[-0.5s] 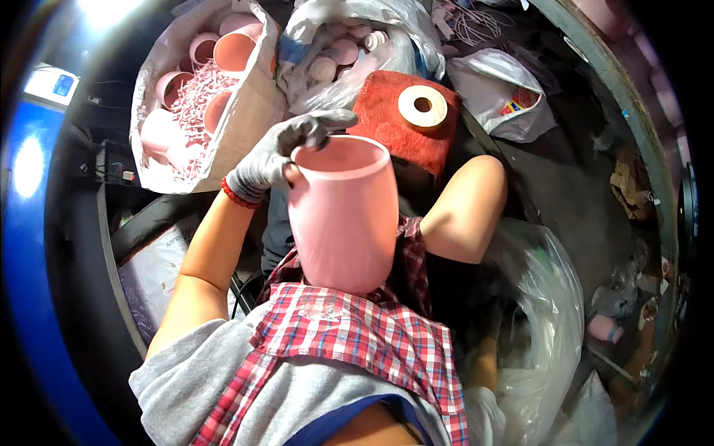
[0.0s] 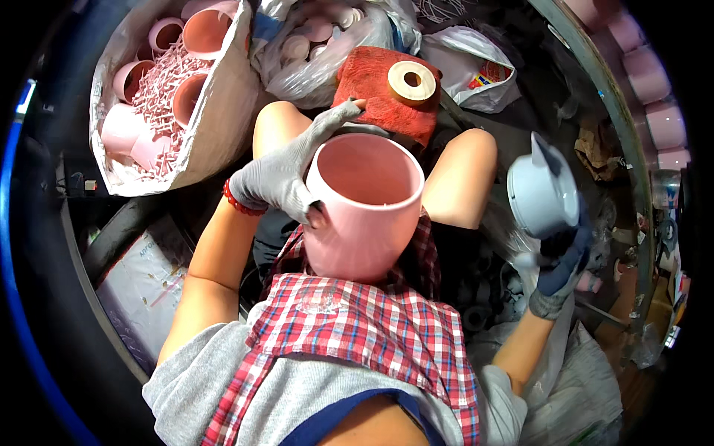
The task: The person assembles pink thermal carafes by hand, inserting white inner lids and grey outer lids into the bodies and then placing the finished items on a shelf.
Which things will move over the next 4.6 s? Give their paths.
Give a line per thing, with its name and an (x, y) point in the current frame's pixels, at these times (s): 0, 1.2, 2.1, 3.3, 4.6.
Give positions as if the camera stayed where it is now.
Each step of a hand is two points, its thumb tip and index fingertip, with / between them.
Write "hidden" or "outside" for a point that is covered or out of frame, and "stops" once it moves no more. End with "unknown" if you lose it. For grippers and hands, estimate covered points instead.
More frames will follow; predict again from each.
pink carafe body: (360, 210) (372, 258) (376, 238) (410, 113) outside
grey carafe lid with spout and handle: (543, 191) (400, 198) (376, 167) (412, 69) hidden
tan tape roll with cream top: (412, 84) (412, 84) (412, 84) (442, 23) (413, 83)
left hand: (321, 242)/(361, 107) (318, 266)/(390, 168) (358, 225)/(364, 113) (407, 108)/(394, 24) unknown
right hand: (582, 227)/(570, 199) (480, 213)/(469, 163) (447, 118)/(442, 93) (433, 46)/outside (646, 254)/(659, 285)

